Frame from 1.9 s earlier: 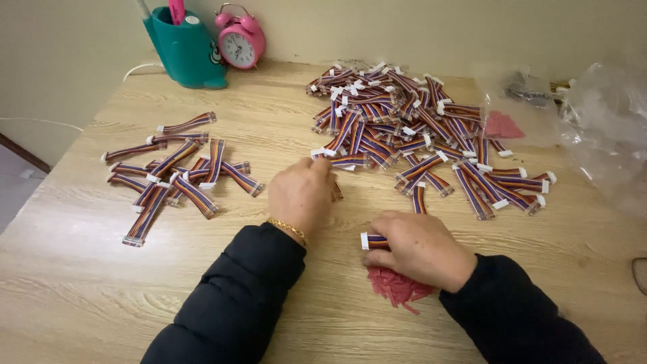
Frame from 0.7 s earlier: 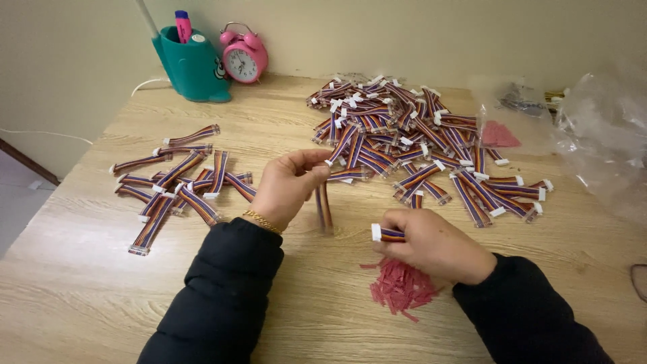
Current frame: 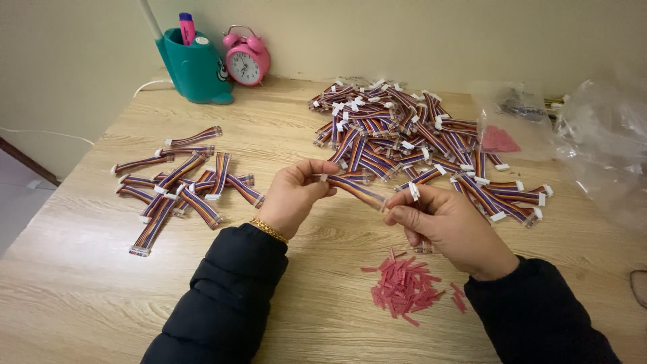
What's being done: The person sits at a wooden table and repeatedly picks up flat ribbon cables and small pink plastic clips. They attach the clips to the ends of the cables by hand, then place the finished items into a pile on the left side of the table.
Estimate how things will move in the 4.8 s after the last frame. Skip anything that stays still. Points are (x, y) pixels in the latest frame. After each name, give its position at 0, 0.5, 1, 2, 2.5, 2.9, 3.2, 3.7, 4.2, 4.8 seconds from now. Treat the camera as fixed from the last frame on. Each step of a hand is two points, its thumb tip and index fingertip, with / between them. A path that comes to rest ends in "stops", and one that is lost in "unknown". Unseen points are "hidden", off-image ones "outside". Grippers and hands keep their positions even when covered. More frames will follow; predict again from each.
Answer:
striped ribbon cable: (421, 210) (424, 204) (415, 209) (407, 211) (410, 214) (405, 209) (409, 212) (399, 211) (396, 208) (425, 185)
striped ribbon cable: (355, 190) (372, 191) (378, 193) (379, 201) (381, 202) (377, 201) (382, 201) (380, 208) (379, 203) (285, 132)
left hand: (329, 185)/(335, 168) (342, 196)/(352, 178) (360, 197)/(360, 176) (375, 204)/(369, 195) (377, 203)/(377, 196) (371, 201)/(372, 193) (370, 199)/(371, 190) (382, 209)/(383, 196) (374, 202)/(375, 191) (255, 132)/(249, 123)
right hand: (391, 213)/(387, 211) (395, 203)/(393, 201) (387, 217)/(381, 193) (385, 213)/(380, 194) (385, 214)/(376, 188) (381, 219)/(378, 187) (396, 206)/(401, 210) (391, 205)/(398, 218) (393, 201)/(399, 213) (420, 180)/(419, 185)

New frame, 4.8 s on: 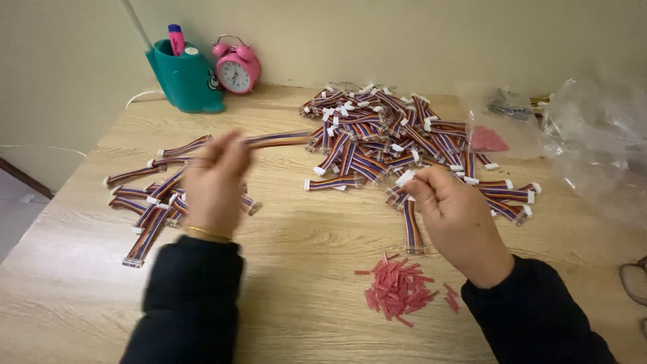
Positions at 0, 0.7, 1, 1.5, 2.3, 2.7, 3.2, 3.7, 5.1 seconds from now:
striped ribbon cable: (414, 188) (391, 234) (370, 260) (383, 233) (418, 206) (413, 209) (400, 217) stops
striped ribbon cable: (276, 140) (243, 165) (226, 178) stops
striped ribbon cable: (335, 183) (335, 183) (335, 183) (323, 184) (365, 169) (362, 169) (369, 202) (369, 210) (371, 212)
left hand: (246, 141)/(240, 132) (228, 173)/(203, 140) (309, 185)/(299, 160) (314, 188)/(311, 185) (345, 194)/(345, 182) (351, 199)/(345, 187) (360, 206)/(362, 205) (364, 210)/(369, 208) (364, 210)/(367, 209)
right hand: (409, 183)/(409, 188) (376, 248)/(381, 245) (364, 276)/(365, 266) (370, 241)/(367, 240) (380, 215)/(379, 203) (377, 227)/(375, 205) (384, 220)/(373, 199) (375, 228)/(372, 215) (378, 223)/(369, 206)

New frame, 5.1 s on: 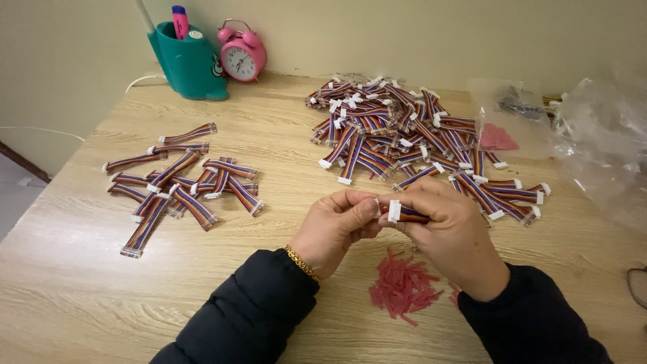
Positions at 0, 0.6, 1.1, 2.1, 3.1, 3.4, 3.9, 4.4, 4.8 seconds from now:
small pink plastic clip: hidden hidden hidden hidden (371, 202) (375, 205) (380, 209) (386, 209) (387, 215)
left hand: (373, 205)/(375, 204) (368, 202)/(371, 200) (372, 204)/(375, 202) (384, 214)/(386, 214) (363, 197)/(365, 202) (367, 201)/(366, 205) (372, 205)/(375, 210) (372, 207)/(374, 208) (375, 211)/(379, 211)
right hand: (388, 219)/(380, 201) (399, 215)/(381, 195) (398, 217)/(381, 198) (395, 220)/(405, 228) (391, 224)/(398, 204) (385, 224)/(384, 192) (385, 222)/(378, 197) (392, 224)/(386, 197) (392, 227)/(384, 209)

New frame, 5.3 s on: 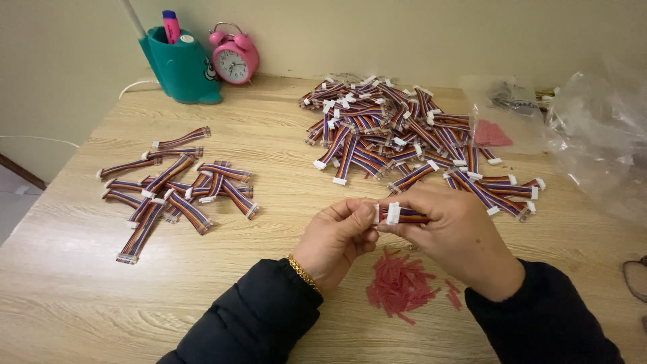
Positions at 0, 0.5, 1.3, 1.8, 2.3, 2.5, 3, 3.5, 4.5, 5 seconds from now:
striped ribbon cable: (410, 215) (406, 212) (392, 216) (394, 210) (411, 197) (393, 212) (348, 169) (355, 176) (378, 207) (393, 236)
striped ribbon cable: (382, 212) (372, 209) (377, 213) (377, 191) (253, 181) (204, 177) stops
left hand: (370, 210)/(370, 215) (364, 206)/(365, 207) (373, 208)/(377, 209) (357, 192)/(363, 192) (209, 140)/(196, 125) (375, 206)/(371, 179) (314, 173)/(319, 174) (324, 177)/(328, 177) (361, 204)/(362, 196) (379, 222)/(380, 224)
right hand: (387, 226)/(379, 215) (379, 242)/(384, 190) (388, 212)/(399, 225) (389, 209)/(396, 220) (407, 197)/(411, 209) (388, 217)/(385, 210) (398, 249)/(402, 244) (392, 254)/(396, 253) (397, 212)/(381, 218) (393, 216)/(387, 204)

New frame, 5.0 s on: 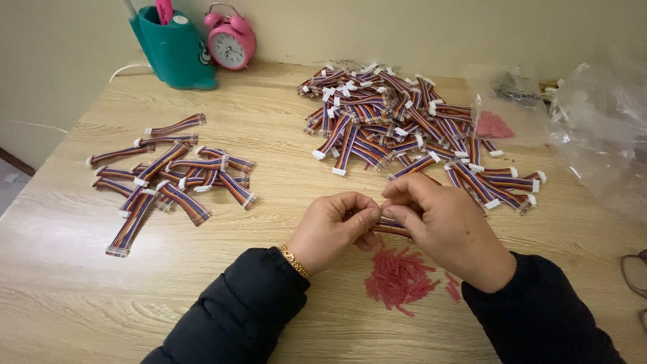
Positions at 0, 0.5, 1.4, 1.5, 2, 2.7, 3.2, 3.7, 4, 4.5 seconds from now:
striped ribbon cable: (392, 226) (394, 213) (394, 206) (394, 207) (394, 210) (396, 209) (367, 168) (363, 166) (364, 169) (371, 173)
striped ribbon cable: (419, 207) (419, 207) (419, 207) (419, 207) (419, 207) (419, 207) (419, 207) (415, 211) (425, 184) (417, 196)
small pink plastic clip: hidden (372, 193) (381, 206) (380, 207) (377, 210) hidden hidden hidden hidden hidden
left hand: (379, 213)/(379, 215) (368, 198)/(372, 202) (366, 206)/(372, 186) (366, 206)/(370, 186) (368, 211)/(367, 188) (369, 206)/(370, 196) (330, 177)/(329, 167) (329, 176)/(326, 165) (329, 177)/(327, 166) (336, 181)/(334, 171)
right hand: (394, 207)/(387, 194) (380, 210)/(377, 189) (382, 211)/(384, 195) (382, 210)/(386, 196) (377, 210)/(380, 204) (376, 212)/(377, 201) (450, 177)/(443, 173) (386, 214)/(417, 198) (425, 204)/(433, 199) (415, 193)/(413, 212)

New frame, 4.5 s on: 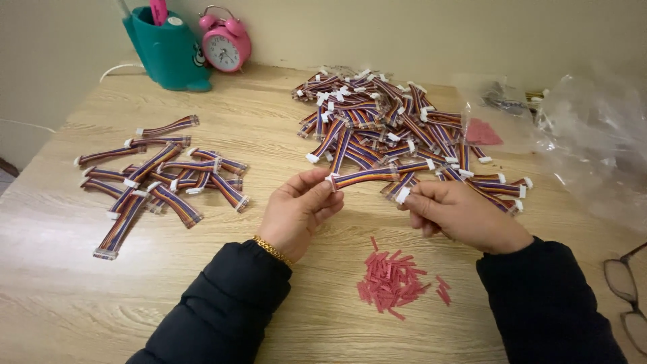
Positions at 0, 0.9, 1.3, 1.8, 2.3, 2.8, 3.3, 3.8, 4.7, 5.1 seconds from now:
striped ribbon cable: (364, 177) (366, 214) (364, 215) (322, 165) (260, 174) (198, 184) stops
striped ribbon cable: (410, 199) (381, 215) (379, 215) (453, 171) (431, 167) (444, 163) (383, 192) (409, 183) (376, 227) (394, 195)
striped ribbon cable: (410, 168) (410, 168) (410, 168) (410, 168) (410, 168) (411, 165) (333, 176) (365, 204) (339, 175) (342, 179)
left hand: (329, 185)/(328, 175) (368, 214)/(371, 201) (369, 214)/(372, 202) (292, 160)/(291, 146) (170, 150)/(162, 132) (337, 199)/(346, 187) (356, 209)/(353, 205) (344, 205)/(355, 197) (315, 184)/(314, 176) (319, 188)/(318, 179)
right hand: (407, 197)/(406, 216) (381, 211)/(379, 224) (379, 213)/(378, 223) (425, 179)/(438, 182) (424, 173)/(425, 156) (441, 176)/(442, 172) (361, 199)/(364, 207) (377, 194)/(380, 189) (364, 242)/(385, 238) (377, 201)/(377, 219)

